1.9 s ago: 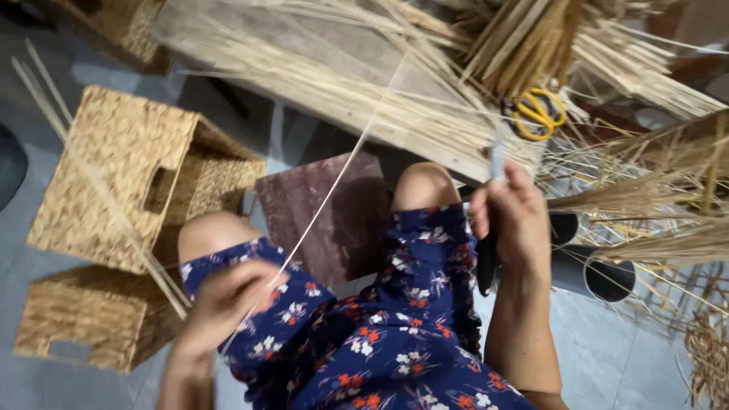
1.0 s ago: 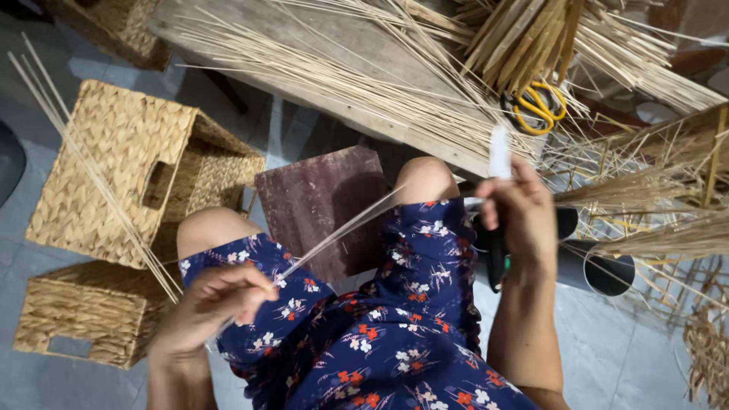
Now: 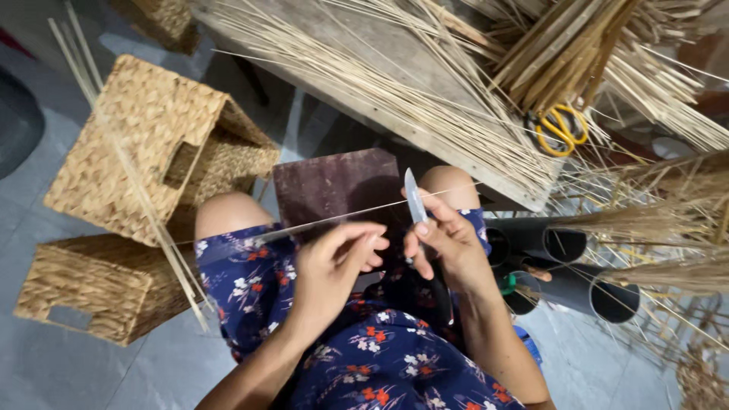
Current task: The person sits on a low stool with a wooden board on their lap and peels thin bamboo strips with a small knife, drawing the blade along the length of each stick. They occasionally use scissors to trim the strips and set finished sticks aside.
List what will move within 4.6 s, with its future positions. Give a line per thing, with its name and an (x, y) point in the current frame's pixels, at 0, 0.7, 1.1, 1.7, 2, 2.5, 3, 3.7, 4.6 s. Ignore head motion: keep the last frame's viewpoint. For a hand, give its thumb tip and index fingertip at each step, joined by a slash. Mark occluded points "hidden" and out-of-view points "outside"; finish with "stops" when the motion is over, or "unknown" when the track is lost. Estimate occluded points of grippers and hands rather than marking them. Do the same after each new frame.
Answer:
small knife with black handle: (428, 245) (416, 235) (475, 225) (466, 150) (473, 138) stops
yellow-handled scissors: (547, 125) (547, 125) (547, 125) (547, 125) (547, 125) (545, 111) (570, 138) (569, 167) (497, 217)
thin bamboo strip: (333, 220) (376, 239) (359, 250) (320, 209) (323, 194) (333, 187) (332, 200) (346, 214) (370, 233)
left hand: (372, 238)/(380, 226) (366, 250)/(376, 242) (336, 267)/(347, 261) (315, 226)/(324, 222) (314, 219)/(322, 217) (326, 210)/(332, 208) (324, 220)/(330, 214) (338, 228)/(345, 219) (360, 241)/(368, 233)
right hand: (418, 222)/(407, 192) (415, 234)/(406, 205) (480, 211)/(476, 186) (460, 131)/(459, 122) (479, 105)/(480, 94) (543, 115)/(556, 97) (579, 147)/(579, 114) (558, 172)/(569, 144) (487, 231)/(482, 212)

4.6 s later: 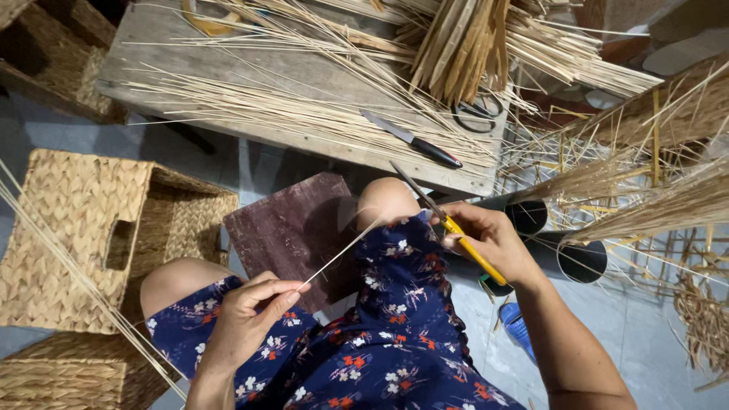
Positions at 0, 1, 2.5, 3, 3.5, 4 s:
small knife with black handle: (412, 140) (412, 140) (384, 262) (465, 232) (389, 314) (483, 315)
yellow-handled scissors: (450, 224) (456, 117) (456, 133) stops
thin bamboo strip: (308, 282) (280, 248) (332, 277) (312, 294) (354, 301) (359, 358)
left hand: (297, 296)/(305, 284) (275, 263)/(284, 262) (328, 284)/(333, 276) (300, 305)/(307, 298) (340, 321)/(346, 313) (329, 391)/(337, 384)
right hand: (443, 243)/(433, 221) (442, 135)/(443, 115) (380, 265)/(366, 231) (460, 223)/(460, 191) (386, 321)/(368, 284) (482, 318)/(476, 282)

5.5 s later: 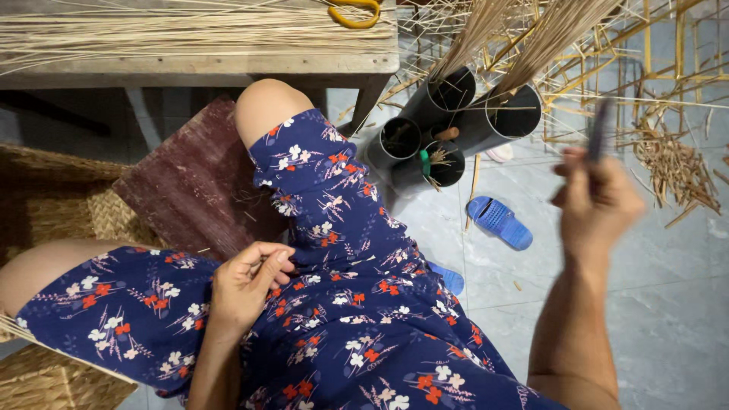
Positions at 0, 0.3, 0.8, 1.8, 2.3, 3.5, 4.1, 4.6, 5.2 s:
small knife with black handle: (592, 159) (479, 171) (458, 162) (472, 152) outside outside outside (127, 28) outside
thin bamboo strip: hidden hidden hidden hidden hidden outside (61, 36) (89, 41) (95, 60)
left hand: (281, 255)/(290, 251) (279, 255)/(288, 251) (275, 252)/(283, 248) (202, 219)/(215, 214) (139, 86)/(150, 89) (73, 19)/(82, 11) (66, 43)/(83, 40) (89, 39)/(99, 31) (92, 65)/(110, 70)
right hand: (575, 159)/(565, 168) (476, 164)/(477, 156) (455, 163)/(458, 158) (455, 131)/(443, 117) outside outside outside (74, 11)/outside outside

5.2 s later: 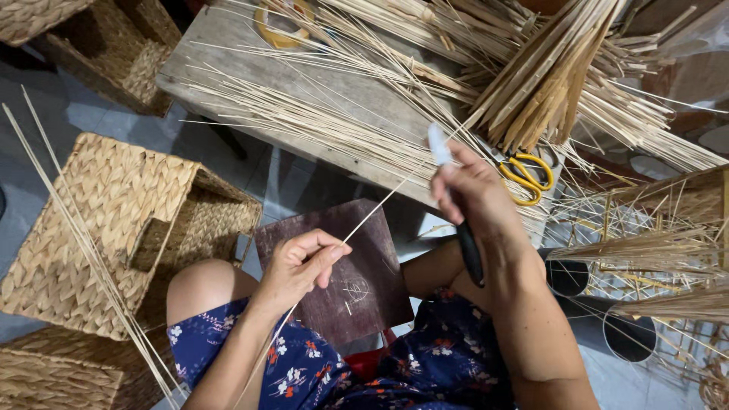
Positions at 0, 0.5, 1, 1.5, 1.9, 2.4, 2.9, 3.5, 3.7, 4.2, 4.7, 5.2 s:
small knife with black handle: (457, 205) (479, 200) (443, 219) (474, 220) (447, 216) (400, 243) (455, 229) (399, 257) (394, 266) (394, 264) (399, 262) (393, 265)
thin bamboo strip: (342, 244) (346, 256) (340, 252) (335, 251) (357, 239) (349, 235) (368, 204) (388, 196) (390, 197) (393, 191) (388, 197) (398, 199)
left hand: (339, 250)/(347, 253) (341, 261)/(352, 263) (334, 257)/(343, 261) (330, 254)/(339, 259) (346, 256)/(350, 250) (342, 249)/(344, 251) (345, 245)/(353, 246) (354, 248)/(358, 241) (355, 249)/(361, 248) (354, 249)/(356, 249) (355, 255)/(360, 251) (357, 255)/(360, 252)
right hand: (445, 167)/(434, 142) (476, 160)/(461, 139) (425, 184)/(407, 170) (464, 177)/(441, 152) (428, 182)/(414, 170) (380, 224)/(361, 215) (439, 191)/(430, 187) (377, 240)/(358, 217) (370, 251)/(349, 228) (371, 248)/(352, 235) (379, 245)/(359, 224) (371, 250)/(353, 239)

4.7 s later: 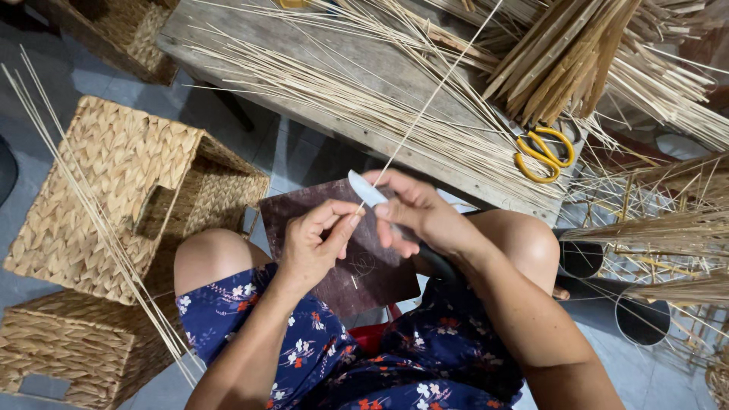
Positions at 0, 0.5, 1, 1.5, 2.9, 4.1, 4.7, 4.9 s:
small knife with black handle: (403, 224) (397, 227) (400, 226) (417, 213) (412, 217) (464, 208) (540, 194) (479, 231)
thin bamboo strip: (394, 155) (405, 157) (414, 157) (410, 166) (412, 169) (433, 182) (353, 193) (403, 161)
left hand: (357, 217)/(363, 213) (359, 217)/(362, 215) (354, 219)/(359, 212) (350, 227)/(353, 221) (349, 234)/(352, 230) (365, 242)/(374, 238) (311, 265)/(326, 253) (353, 243)/(364, 228)
right hand: (383, 205)/(362, 183) (374, 211)/(355, 199) (378, 206)/(365, 207) (393, 192)/(380, 193) (393, 199)/(380, 202) (447, 173)/(430, 177) (555, 136)/(528, 127) (473, 191)/(447, 180)

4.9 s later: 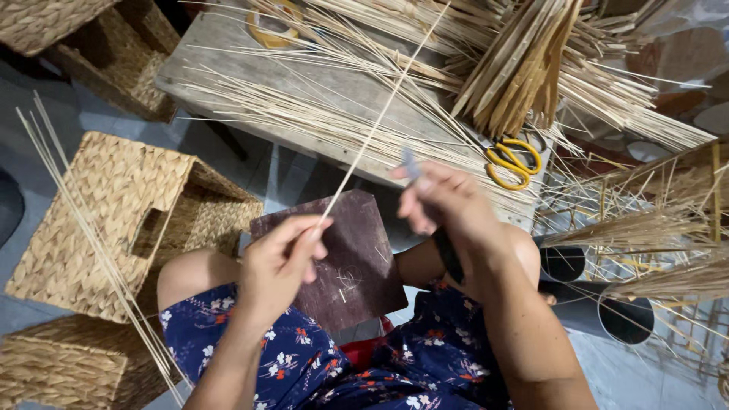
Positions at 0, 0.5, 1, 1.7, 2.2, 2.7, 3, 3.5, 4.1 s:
small knife with black handle: (432, 216) (390, 225) (387, 222) (387, 223) (452, 197) (394, 221) (391, 216) (499, 177) (365, 239)
thin bamboo strip: (359, 157) (384, 157) (386, 159) (385, 162) (383, 186) (392, 150) (387, 157) (350, 183) (254, 191)
left hand: (317, 235)/(327, 221) (346, 214)/(352, 202) (341, 214)/(344, 207) (340, 216)/(343, 210) (333, 227)/(339, 223) (350, 213)/(356, 201) (345, 217)/(351, 213) (326, 219)/(337, 215) (285, 193)/(288, 186)
right hand: (421, 179)/(400, 172) (370, 202)/(357, 188) (370, 201)/(357, 195) (371, 199)/(362, 195) (447, 149)/(435, 145) (374, 199)/(360, 181) (372, 193)/(360, 189) (519, 117)/(513, 99) (347, 224)/(328, 204)

